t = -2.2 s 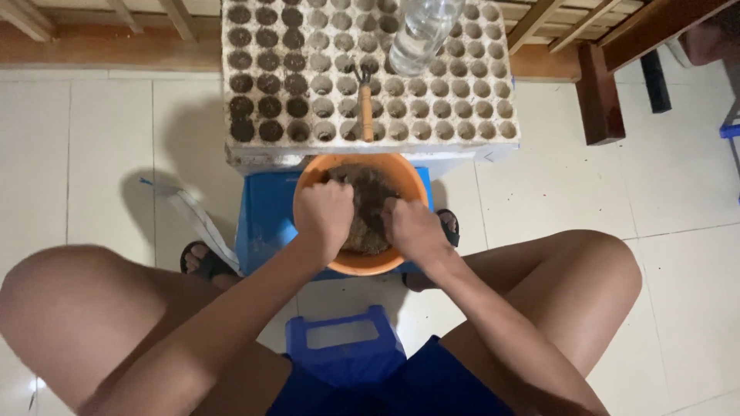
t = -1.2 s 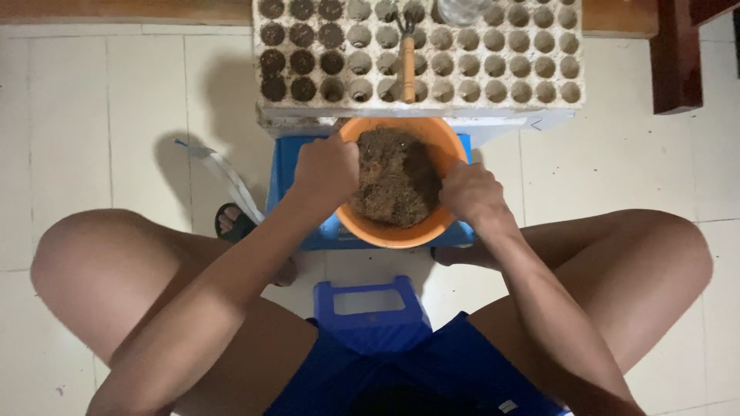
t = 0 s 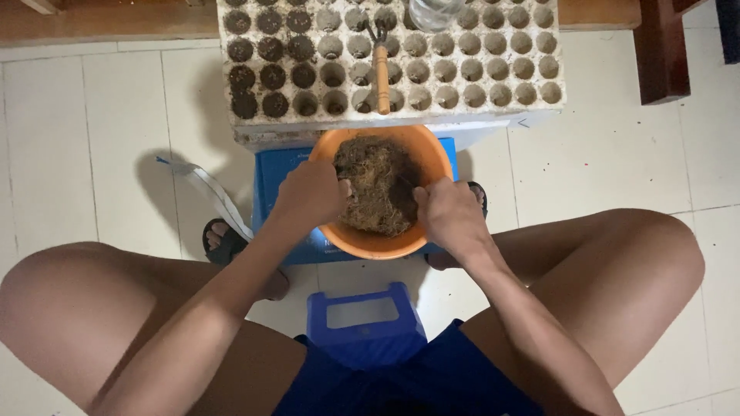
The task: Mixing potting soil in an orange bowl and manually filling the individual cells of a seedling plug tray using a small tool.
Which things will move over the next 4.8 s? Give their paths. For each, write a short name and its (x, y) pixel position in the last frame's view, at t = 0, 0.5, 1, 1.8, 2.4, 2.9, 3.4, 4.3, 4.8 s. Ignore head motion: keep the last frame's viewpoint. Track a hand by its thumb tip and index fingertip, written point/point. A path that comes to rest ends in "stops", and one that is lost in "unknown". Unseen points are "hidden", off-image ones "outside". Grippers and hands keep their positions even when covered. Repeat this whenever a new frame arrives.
small wide-bladed trowel with wooden handle: (413, 194) (427, 183) (418, 188) (412, 192) (399, 184) (428, 183) (433, 176) (419, 164) (383, 182)
small narrow trowel with wooden handle: (346, 187) (342, 182) (336, 188) (336, 178) (349, 184) (345, 188) (336, 181) (321, 187) (326, 183)
left hand: (342, 183)/(328, 203) (335, 176)/(317, 198) (329, 194)/(313, 210) (315, 188)/(313, 176) (330, 191)/(328, 207) (316, 201)/(315, 219) (347, 212)/(341, 230) (297, 204)/(302, 231) (301, 205)/(301, 219)
right hand: (422, 190)/(427, 218) (434, 182)/(434, 205) (431, 200)/(427, 184) (425, 202)/(424, 194) (421, 190)/(420, 196) (448, 188)/(451, 195) (454, 177)/(453, 183) (437, 174)/(440, 183) (390, 207)/(400, 211)

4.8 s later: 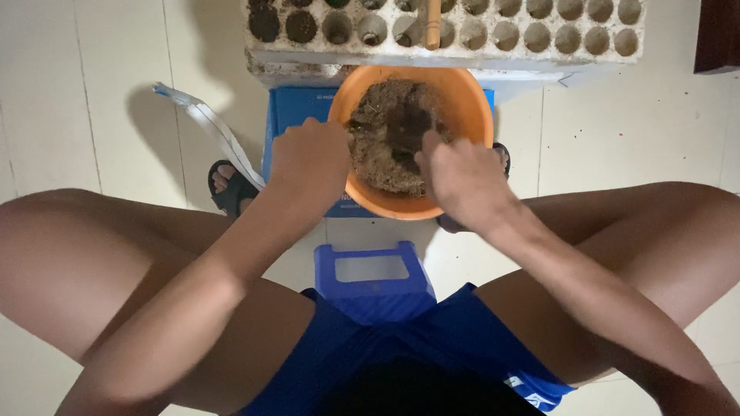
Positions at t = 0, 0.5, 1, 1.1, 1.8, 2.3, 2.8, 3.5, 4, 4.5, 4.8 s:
small wide-bladed trowel with wooden handle: (419, 133) (404, 108) (408, 111) (423, 120) (410, 104) (433, 150) (440, 135) (436, 140) (457, 135) (413, 151) (412, 147)
small narrow trowel with wooden handle: (353, 128) (359, 171) hidden hidden hidden hidden hidden (392, 120) (400, 114) (374, 144) (372, 141)
left hand: (323, 151)/(323, 167) (332, 171)/(327, 194) (348, 171)/(348, 189) (348, 170)/(346, 190) (354, 170)/(330, 133) (360, 168)/(336, 134) (354, 168)/(339, 148) (371, 126)/(373, 131) (369, 114)/(367, 136) (341, 150)/(338, 177) (347, 150)/(346, 176)
right hand: (423, 161)/(433, 167) (411, 120)/(421, 120) (424, 118)/(429, 128) (435, 129)/(441, 139) (422, 108)/(427, 115) (446, 161)/(451, 170) (460, 133)/(469, 138) (451, 144)/(452, 147) (471, 134)/(476, 144) (422, 164)/(424, 163) (425, 157)/(421, 154)

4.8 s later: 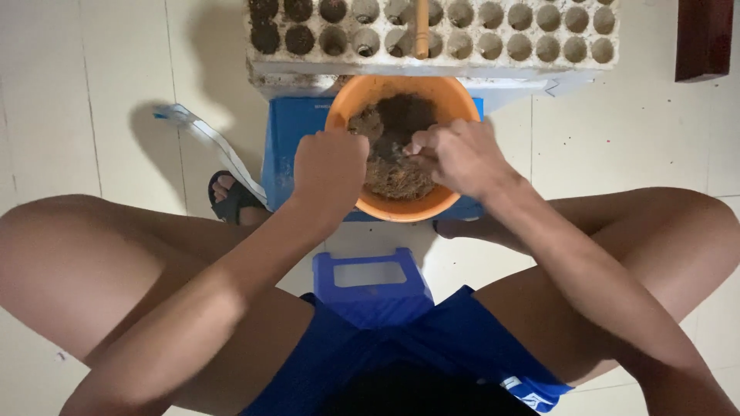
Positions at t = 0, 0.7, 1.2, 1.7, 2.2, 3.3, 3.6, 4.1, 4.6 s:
small wide-bladed trowel with wooden handle: (406, 150) (427, 143) (437, 142) (455, 157) (456, 142) (461, 150) (480, 133) (448, 148) (435, 148)
small narrow trowel with wooden handle: (367, 145) (362, 141) (359, 138) (391, 167) (367, 164) (357, 141) (353, 133) hidden hidden
left hand: (344, 154)/(344, 178) (355, 157)/(356, 179) (347, 160)/(353, 183) (368, 179)/(367, 189) (366, 189)/(364, 204) (380, 163)/(377, 176) (326, 159)/(319, 163) (347, 156)/(348, 170) (329, 136)/(330, 150)
right hand: (419, 159)/(415, 157) (438, 156)/(437, 151) (444, 149)/(442, 144) (466, 167)/(465, 158) (473, 147)/(468, 147) (481, 151)/(485, 153) (501, 132)/(509, 134) (476, 140)/(477, 150) (447, 140)/(458, 151)

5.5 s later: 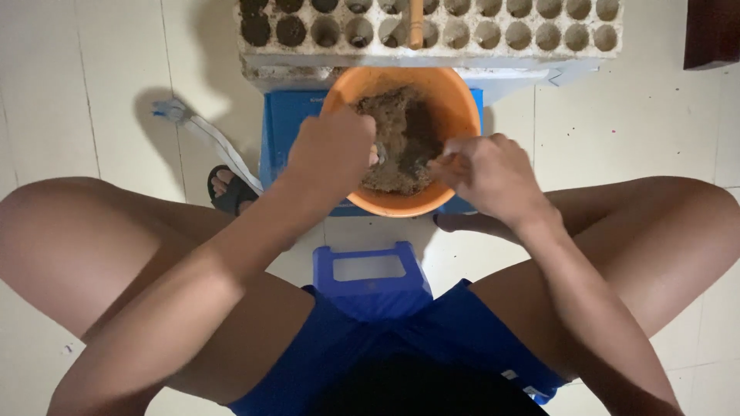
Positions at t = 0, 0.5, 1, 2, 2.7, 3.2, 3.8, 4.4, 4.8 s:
small wide-bladed trowel with wooden handle: (430, 166) (453, 159) (411, 163) (402, 148) (375, 147) (416, 136) (431, 138) (445, 140) (443, 130)
small narrow trowel with wooden handle: (373, 155) (365, 154) (355, 153) (344, 141) (325, 120) (343, 124) (363, 129) (379, 136) (389, 142)
left hand: (361, 148)/(349, 159) (357, 137)/(355, 166) (319, 140)/(322, 170) (334, 136)/(320, 143) (313, 112)/(292, 130) (319, 119)/(314, 139) (343, 116)/(335, 143) (339, 139)/(345, 166) (373, 148)/(369, 165)
right hand: (436, 173)/(444, 168) (464, 169)/(468, 173) (423, 173)/(432, 174) (417, 152)/(415, 153) (386, 153)/(391, 153) (431, 148)/(435, 144) (446, 149)/(454, 143) (457, 147)/(465, 143) (465, 140)/(466, 136)

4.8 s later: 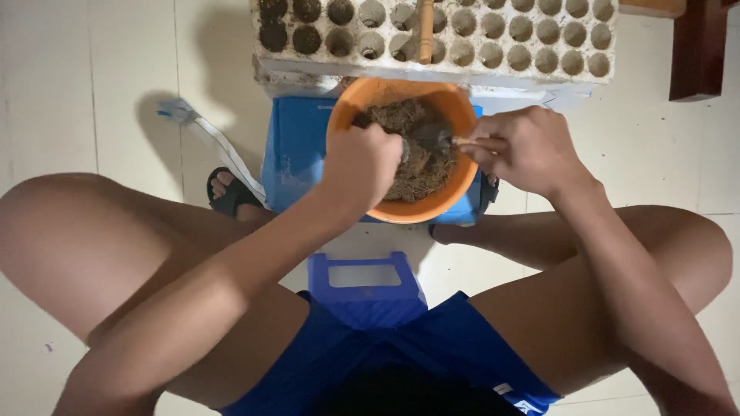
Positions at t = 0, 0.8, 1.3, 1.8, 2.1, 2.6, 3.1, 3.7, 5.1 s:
small wide-bladed trowel with wooden handle: (453, 141) (438, 139) (435, 142) (439, 133) (459, 124) (457, 127) (470, 125) (441, 133) (440, 131)
small narrow trowel with wooden handle: (400, 149) (383, 163) (383, 156) (382, 148) (403, 138) (364, 124) hidden hidden hidden
left hand: (384, 155)/(379, 170) (362, 163)/(351, 181) (365, 165)/(359, 187) (357, 152)/(350, 174) (383, 145)/(380, 162) (376, 149)/(370, 169) (319, 152)/(336, 170) (353, 133)/(357, 154) (352, 125)/(343, 128)
right hand: (474, 152)/(475, 147) (453, 149)/(459, 145) (454, 151)/(457, 149) (454, 144)/(456, 145) (476, 133)/(479, 132) (476, 133)/(480, 132) (483, 123)/(503, 132) (464, 129)/(471, 130) (444, 129)/(451, 136)

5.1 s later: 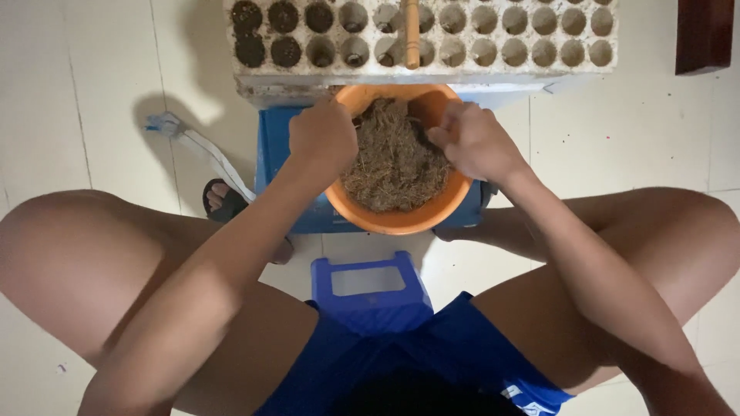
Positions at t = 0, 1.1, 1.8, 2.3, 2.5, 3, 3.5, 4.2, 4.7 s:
small wide-bladed trowel with wooden handle: (430, 136) (417, 191) (419, 195) (403, 170) (422, 177) (455, 166) (435, 164) (424, 178) (448, 159)
small narrow trowel with wooden handle: hidden hidden hidden hidden hidden (365, 178) (355, 161) (350, 159) (356, 180)
left hand: (339, 131)/(331, 134) (355, 205)/(355, 229) (354, 193)/(353, 215) (374, 177)/(373, 197) (353, 170)/(351, 193) (335, 170)/(340, 203) (370, 190)/(370, 214) (370, 198)/(362, 212) (333, 174)/(326, 198)
right hand: (434, 134)/(442, 140) (427, 206)/(438, 210) (431, 207)/(444, 208) (411, 191)/(425, 197) (437, 192)/(442, 201) (477, 172)/(482, 173) (452, 171)/(456, 168) (441, 186)/(442, 181) (469, 162)/(475, 168)

